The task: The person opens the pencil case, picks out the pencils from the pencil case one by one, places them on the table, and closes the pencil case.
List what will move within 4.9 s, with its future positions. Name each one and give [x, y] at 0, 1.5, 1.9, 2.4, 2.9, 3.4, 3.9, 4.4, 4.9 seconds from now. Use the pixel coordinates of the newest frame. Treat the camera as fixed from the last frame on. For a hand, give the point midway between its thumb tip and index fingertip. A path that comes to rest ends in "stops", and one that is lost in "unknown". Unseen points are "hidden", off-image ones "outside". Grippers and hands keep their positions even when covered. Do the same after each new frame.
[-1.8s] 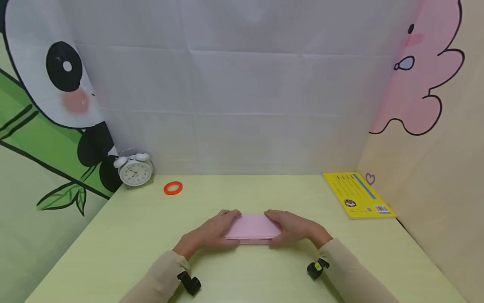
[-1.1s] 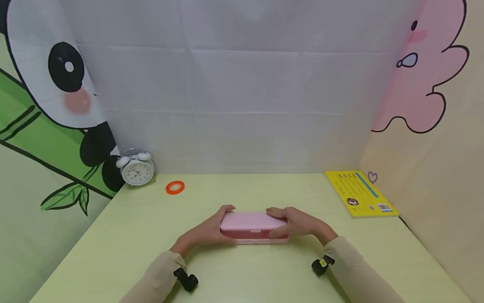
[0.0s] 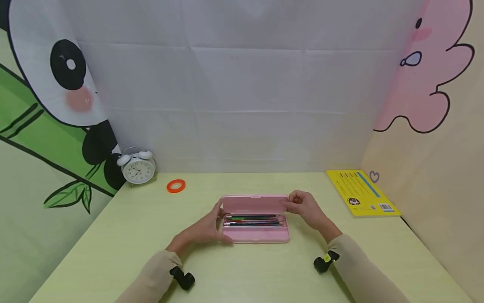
dark pencil with eraser tip: hidden hidden hidden hidden hidden hidden [254, 220] [264, 219] [294, 214]
right hand: [279, 203] [270, 222] [271, 223] [268, 214] [250, 220] [250, 221] [248, 219] [255, 217] [288, 216]

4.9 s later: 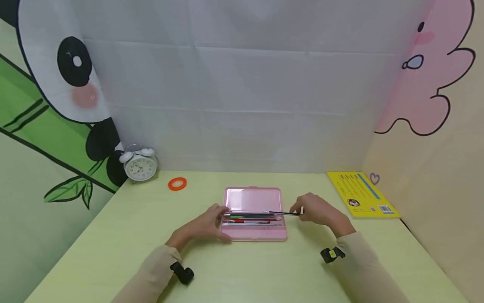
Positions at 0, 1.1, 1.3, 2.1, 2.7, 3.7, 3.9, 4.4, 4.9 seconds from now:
dark pencil with eraser tip: [294, 214] [312, 220] stops
right hand: [288, 216] [308, 219] [307, 220] [306, 219] [305, 218] [303, 215] [298, 209] [265, 212] [249, 211]

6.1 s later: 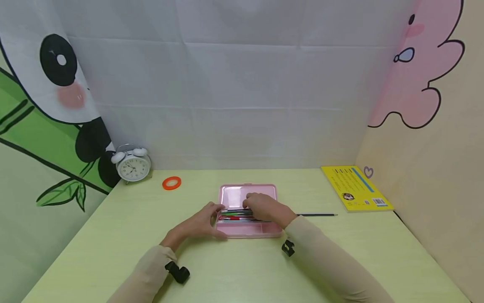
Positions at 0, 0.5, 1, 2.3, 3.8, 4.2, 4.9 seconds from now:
dark pencil with eraser tip: [247, 210] [248, 208] [255, 201] [314, 195] [309, 221] stops
right hand: [242, 209] [241, 207] [247, 200] [307, 197] [300, 222] [301, 222] [300, 218]

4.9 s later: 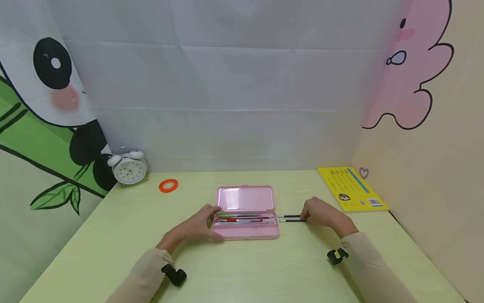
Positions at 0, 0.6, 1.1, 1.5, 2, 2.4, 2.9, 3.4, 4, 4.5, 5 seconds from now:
right hand: [297, 219] [295, 218] [295, 218] [295, 216] [295, 216] [295, 217] [295, 217] [295, 217] [295, 215] [282, 211] [253, 217]

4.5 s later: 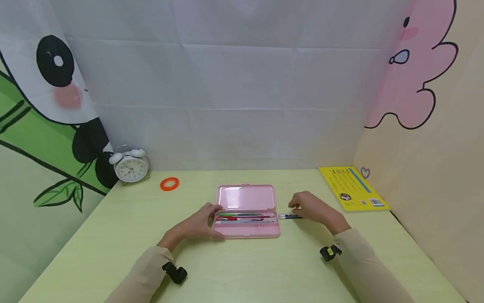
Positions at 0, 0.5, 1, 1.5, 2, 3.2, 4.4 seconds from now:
light blue pencil: [245, 221] [245, 221] [245, 221] [244, 221] [244, 221] [255, 215] [304, 213]
right hand: [283, 210] [254, 216] [240, 221] [237, 222] [236, 221] [249, 215] [294, 214]

